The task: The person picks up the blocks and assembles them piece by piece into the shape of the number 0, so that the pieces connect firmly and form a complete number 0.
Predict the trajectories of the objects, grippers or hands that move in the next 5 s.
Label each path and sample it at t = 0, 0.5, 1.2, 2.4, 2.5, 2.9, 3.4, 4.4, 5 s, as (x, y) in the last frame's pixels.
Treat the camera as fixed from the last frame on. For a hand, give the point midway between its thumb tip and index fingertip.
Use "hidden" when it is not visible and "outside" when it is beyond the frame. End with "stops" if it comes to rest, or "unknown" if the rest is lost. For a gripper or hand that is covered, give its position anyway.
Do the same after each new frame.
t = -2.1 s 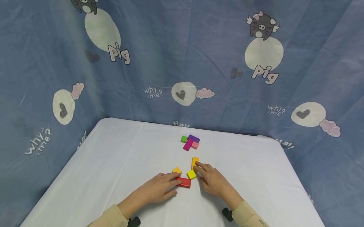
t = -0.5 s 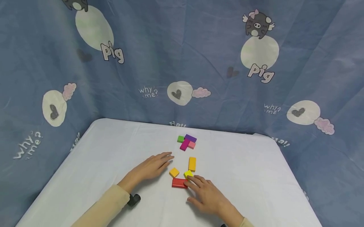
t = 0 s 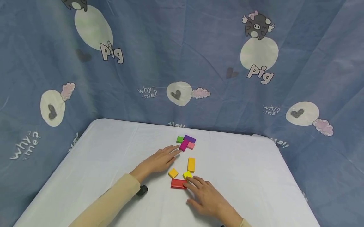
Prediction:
magenta rectangular block: (184, 145) (184, 145) (179, 149) (176, 154) (176, 155) (175, 156) (176, 156) (175, 158) (174, 160)
left hand: (173, 155) (175, 154) (172, 157) (168, 159) (168, 159) (168, 160) (168, 160) (168, 163) (166, 165)

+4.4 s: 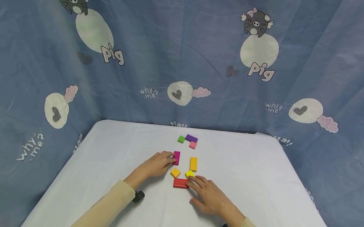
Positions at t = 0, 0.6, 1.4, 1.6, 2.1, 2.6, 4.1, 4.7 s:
left hand: (169, 163) (168, 165) (168, 165) (168, 165) (167, 166) (167, 166) (167, 170) (171, 186)

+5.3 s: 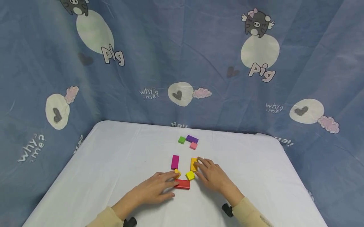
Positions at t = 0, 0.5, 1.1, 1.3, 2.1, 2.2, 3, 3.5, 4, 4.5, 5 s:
pink square block: (193, 146) (193, 146) (193, 146) (193, 146) (194, 147) (194, 147) (195, 149) (195, 150) (194, 152) stops
right hand: (189, 168) (191, 158) (188, 155) (188, 153) (188, 152) (188, 152) (188, 153) (189, 153) stops

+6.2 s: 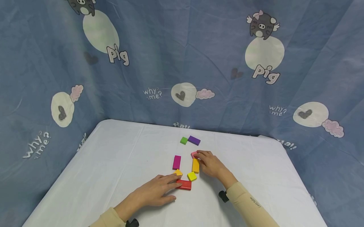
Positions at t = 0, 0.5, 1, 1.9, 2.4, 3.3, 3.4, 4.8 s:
left hand: (174, 191) (174, 191) (175, 188) (168, 160) (171, 158) (171, 154) (172, 154) (175, 145)
right hand: (191, 157) (193, 161) (189, 177) (184, 188) (184, 191) unknown

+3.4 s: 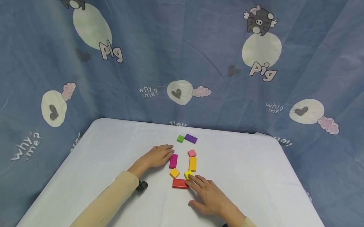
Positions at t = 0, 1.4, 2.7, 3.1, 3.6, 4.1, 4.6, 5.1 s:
green square block: (180, 139) (180, 139) (176, 143) (177, 144) (176, 147) (176, 148) stops
left hand: (168, 153) (172, 144) (170, 147) (170, 147) (169, 149) (169, 151) stops

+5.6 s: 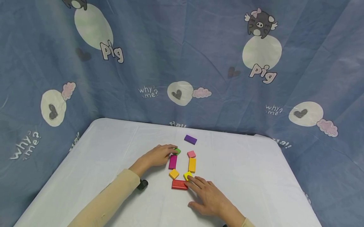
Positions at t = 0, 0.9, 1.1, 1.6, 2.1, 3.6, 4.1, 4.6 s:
left hand: (169, 154) (170, 154) (169, 155) (166, 177) (171, 188) stops

